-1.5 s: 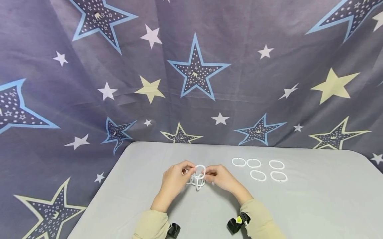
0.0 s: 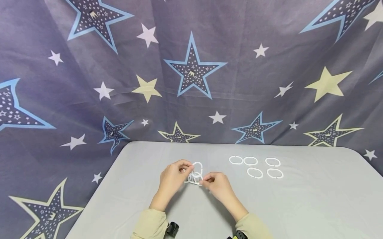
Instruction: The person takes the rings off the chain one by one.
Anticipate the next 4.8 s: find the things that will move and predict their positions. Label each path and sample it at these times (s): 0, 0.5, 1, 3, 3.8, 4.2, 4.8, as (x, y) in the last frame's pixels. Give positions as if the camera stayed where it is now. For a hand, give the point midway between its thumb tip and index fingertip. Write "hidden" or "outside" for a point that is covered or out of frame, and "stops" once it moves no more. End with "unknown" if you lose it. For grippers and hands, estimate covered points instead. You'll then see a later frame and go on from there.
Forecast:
white plastic C-ring: (196, 169) (193, 168) (193, 170) (190, 177) (188, 177) (188, 173) (192, 167)
left hand: (189, 165) (186, 164) (185, 166) (182, 171) (181, 171) (182, 168) (185, 162)

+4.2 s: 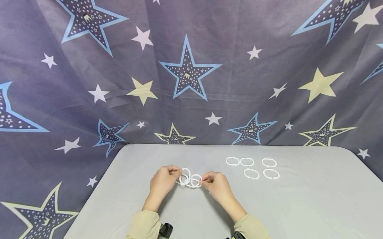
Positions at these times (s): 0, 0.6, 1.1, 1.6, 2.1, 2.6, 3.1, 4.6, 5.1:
white plastic C-ring: (184, 175) (188, 169) (196, 164) (205, 162) (211, 159) (214, 159) stops
left hand: (178, 169) (181, 164) (192, 159) (201, 157) (207, 155) (209, 155) (210, 152) (184, 177) (183, 184)

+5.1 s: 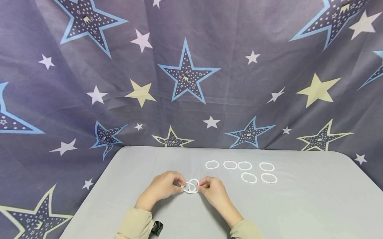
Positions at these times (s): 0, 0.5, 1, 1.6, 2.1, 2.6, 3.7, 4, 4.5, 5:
white plastic C-ring: (193, 185) (193, 185) (194, 185) (194, 182) (193, 182) (192, 182) (204, 176) (207, 175) (211, 174) (216, 172)
right hand: (194, 187) (194, 187) (194, 186) (194, 183) (193, 183) (193, 183) (205, 174) (207, 173) (211, 170) (215, 168)

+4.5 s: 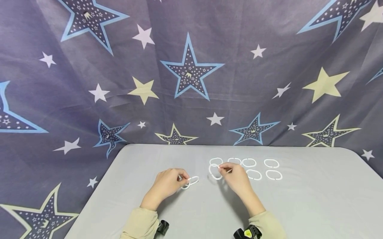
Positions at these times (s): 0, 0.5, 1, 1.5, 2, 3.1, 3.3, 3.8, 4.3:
white plastic C-ring: (215, 171) (220, 169) (223, 167) (227, 166) (232, 170) (235, 172) stops
right hand: (215, 168) (220, 165) (222, 164) (225, 162) (229, 165) (230, 167) (230, 166) (219, 170) (202, 176)

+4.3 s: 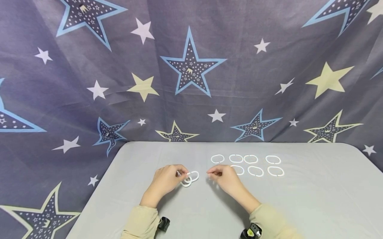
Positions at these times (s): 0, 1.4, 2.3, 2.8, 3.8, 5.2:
right hand: (204, 174) (185, 181) (189, 180) (191, 178) stops

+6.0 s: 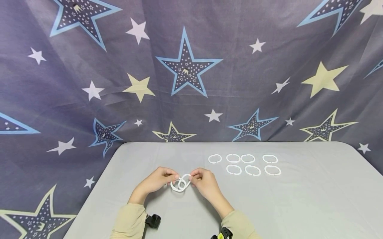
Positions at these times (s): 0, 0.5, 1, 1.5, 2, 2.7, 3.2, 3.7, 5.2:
white plastic C-ring: (177, 184) (176, 184) (176, 181) (177, 172) (178, 169) (189, 162) (195, 160) (198, 159) (199, 160)
left hand: (175, 177) (175, 178) (173, 174) (170, 167) (171, 165) (182, 159) (188, 156) (191, 157) (174, 167)

